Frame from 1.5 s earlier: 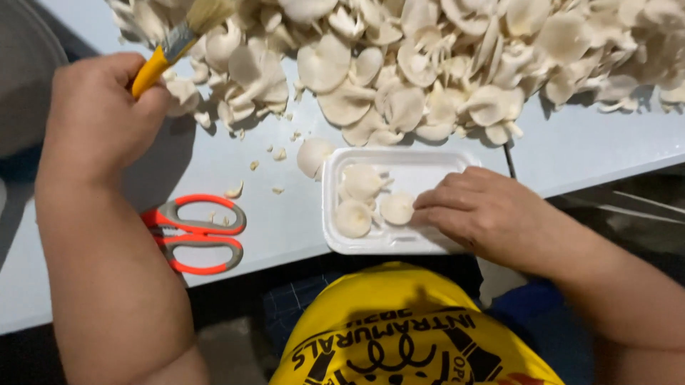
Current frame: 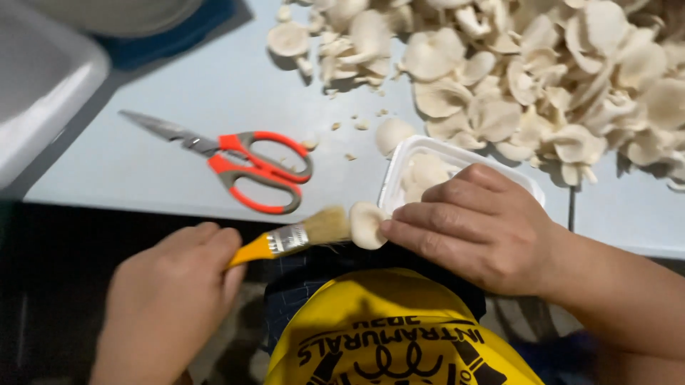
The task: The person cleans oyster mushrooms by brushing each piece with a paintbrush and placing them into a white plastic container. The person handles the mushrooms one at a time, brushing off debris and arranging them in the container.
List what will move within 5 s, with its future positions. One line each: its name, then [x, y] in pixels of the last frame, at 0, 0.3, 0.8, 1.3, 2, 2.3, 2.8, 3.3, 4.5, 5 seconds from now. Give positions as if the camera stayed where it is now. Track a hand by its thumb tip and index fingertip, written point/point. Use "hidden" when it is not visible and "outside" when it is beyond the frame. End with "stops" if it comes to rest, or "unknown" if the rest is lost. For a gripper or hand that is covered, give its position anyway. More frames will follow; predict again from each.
yellow-handled paintbrush: [287, 240] [274, 245] [278, 220] [369, 207] [236, 212] [387, 220] [242, 135] [132, 70] [338, 29] [333, 35]
white foam container: [460, 195] [460, 195] [460, 195] [460, 195] [460, 195] [460, 195] [451, 205] stops
round-capped oyster mushroom: [367, 226] [327, 247] [418, 205] [445, 188] [413, 207] [416, 206] [431, 212] [446, 217] stops
small oyster mushroom: hidden hidden hidden hidden hidden hidden hidden [531, 89] [481, 149] [431, 192]
left hand: [236, 264]/[222, 268] [226, 279]/[210, 285] [229, 248]/[218, 256] [296, 210]/[298, 224] [140, 251]/[142, 256] [310, 215]/[308, 234] unknown
right hand: [418, 241]/[383, 223] [370, 259]/[350, 237] [447, 213]/[433, 200] [482, 204]/[465, 182] [434, 224]/[424, 204] [443, 226]/[420, 210] [435, 213]/[426, 213] [539, 114]/[541, 88] [518, 153]/[507, 157] [462, 195]/[460, 201]

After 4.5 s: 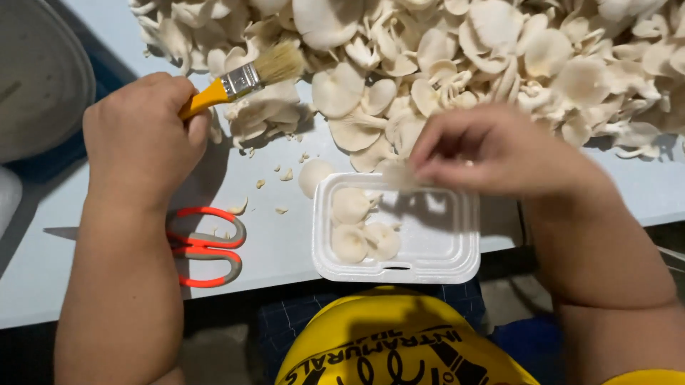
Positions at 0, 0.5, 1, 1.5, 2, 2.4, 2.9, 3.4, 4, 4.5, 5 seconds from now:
yellow-handled paintbrush: [241, 81] [239, 88] [221, 86] [223, 87] [228, 89] [231, 90] [230, 95] [231, 94] [235, 88] [220, 77] [187, 58]
small oyster mushroom: [397, 173] [367, 223] stops
small oyster mushroom cluster: hidden hidden [468, 87] [462, 87] [457, 123] [393, 203] [392, 210] stops
small oyster mushroom: hidden hidden hidden hidden hidden hidden hidden [433, 83] [392, 168] [367, 203] [371, 202]
left hand: [190, 117]/[179, 124] [190, 123]/[179, 130] [181, 122]/[168, 131] [179, 125]/[166, 133] [183, 124]/[169, 135] [184, 127]/[172, 134] [187, 128]/[177, 135] [185, 128]/[173, 137] [188, 123]/[178, 129] [173, 121]/[163, 127] [147, 110]/[137, 122]
right hand: [430, 173]/[420, 178] [391, 223]/[395, 226] [496, 88]/[496, 85] [483, 78]/[482, 74] [478, 119]/[473, 117] [419, 186]/[410, 193] [406, 190]/[410, 194] [445, 81]/[453, 67] [416, 171]/[408, 163] [366, 224]/[367, 210] [424, 66]/[408, 57]

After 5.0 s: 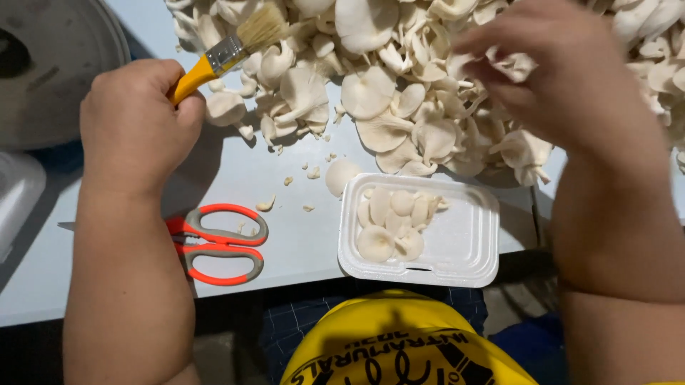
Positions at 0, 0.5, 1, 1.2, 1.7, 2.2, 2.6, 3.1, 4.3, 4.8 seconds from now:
funnel-capped oyster mushroom: hidden hidden hidden hidden hidden hidden [481, 73] [451, 198] [427, 234] [427, 234]
short-stemmed oyster mushroom: hidden hidden hidden hidden hidden hidden hidden hidden [425, 116] [472, 180]
right hand: [466, 72]/[452, 62] [421, 122]/[422, 115] [425, 59]/[429, 44] [446, 63]/[444, 60] [433, 105]/[458, 84] [444, 86]/[449, 60] [499, 56]/[477, 59] [472, 217]/[461, 220] [445, 127]/[433, 104] [476, 169]/[479, 164]

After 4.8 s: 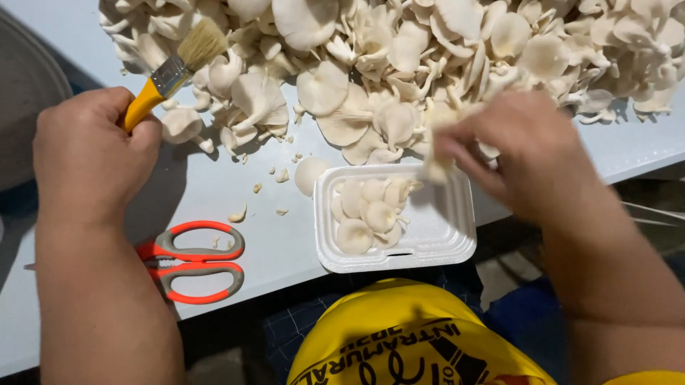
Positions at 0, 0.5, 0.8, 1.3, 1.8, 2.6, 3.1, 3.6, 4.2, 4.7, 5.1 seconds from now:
white foam container: [395, 217] [395, 217] [395, 217] [381, 230] stops
short-stemmed oyster mushroom: [437, 158] [411, 235] [405, 236] stops
thin oyster mushroom: hidden hidden hidden [386, 161] [384, 160] [415, 61] outside outside outside outside [404, 149]
right hand: [437, 147]/[440, 142] [412, 225]/[423, 220] [453, 228]/[452, 194] [454, 212]/[447, 173] [403, 160]/[392, 150] [420, 72]/[422, 78] [419, 19]/[434, 16] [428, 9]/[441, 4] outside outside [422, 131]/[407, 132]

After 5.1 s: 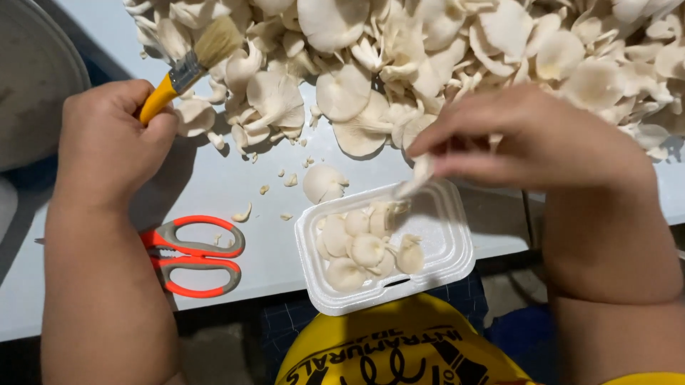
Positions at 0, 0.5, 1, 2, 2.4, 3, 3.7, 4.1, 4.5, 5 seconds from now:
yellow-handled paintbrush: [186, 72] [186, 73] [180, 66] [185, 51] [178, 54] [183, 62] [182, 63] stops
thin oyster mushroom: [420, 174] [401, 226] [391, 234] stops
knobby oyster mushroom cluster: hidden hidden hidden [282, 79] [366, 57] [430, 215] [415, 220] [415, 215] stops
left hand: [162, 114]/[143, 136] [162, 115]/[142, 137] [153, 116]/[138, 130] [151, 107]/[145, 116] [144, 109]/[137, 122] [151, 116]/[145, 131] [152, 115]/[139, 133] stops
right hand: [442, 158]/[426, 157] [421, 230]/[426, 228] [402, 131]/[396, 125] [279, 68]/[277, 61] [373, 42]/[364, 60] [446, 216]/[435, 209] [428, 275]/[422, 245] [427, 272]/[415, 219] [433, 237]/[421, 218] [422, 229]/[417, 215]

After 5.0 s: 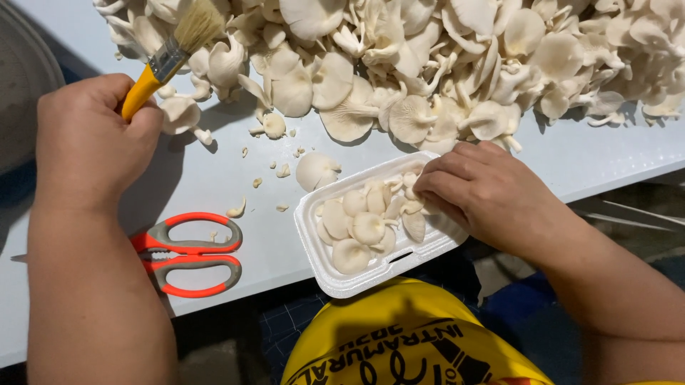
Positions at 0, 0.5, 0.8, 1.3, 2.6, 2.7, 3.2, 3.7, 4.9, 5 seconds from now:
yellow-handled paintbrush: [167, 60] [164, 63] [226, 63] [352, 82] [219, 235] [219, 235] [219, 280] [174, 365] [263, 373] [265, 384]
knobby oyster mushroom cluster: [413, 186] [419, 187] [419, 187] [417, 184] [396, 177] [393, 175] [301, 212] [194, 303] [376, 181] [344, 206]
left hand: [138, 116]/[125, 134] [148, 115]/[133, 129] [189, 118]/[177, 125] [286, 140]/[271, 155] [200, 287]/[198, 286] [199, 289]/[195, 285] [188, 349]/[167, 362] outside outside outside
right hand: [421, 201]/[415, 187] [566, 209]/[574, 202] [520, 184]/[537, 153] [443, 188]/[437, 174] [414, 185]/[415, 177] [412, 189]/[409, 176] [324, 226]/[307, 221] [194, 331]/[172, 343] [393, 186]/[373, 180] [341, 209]/[323, 206]

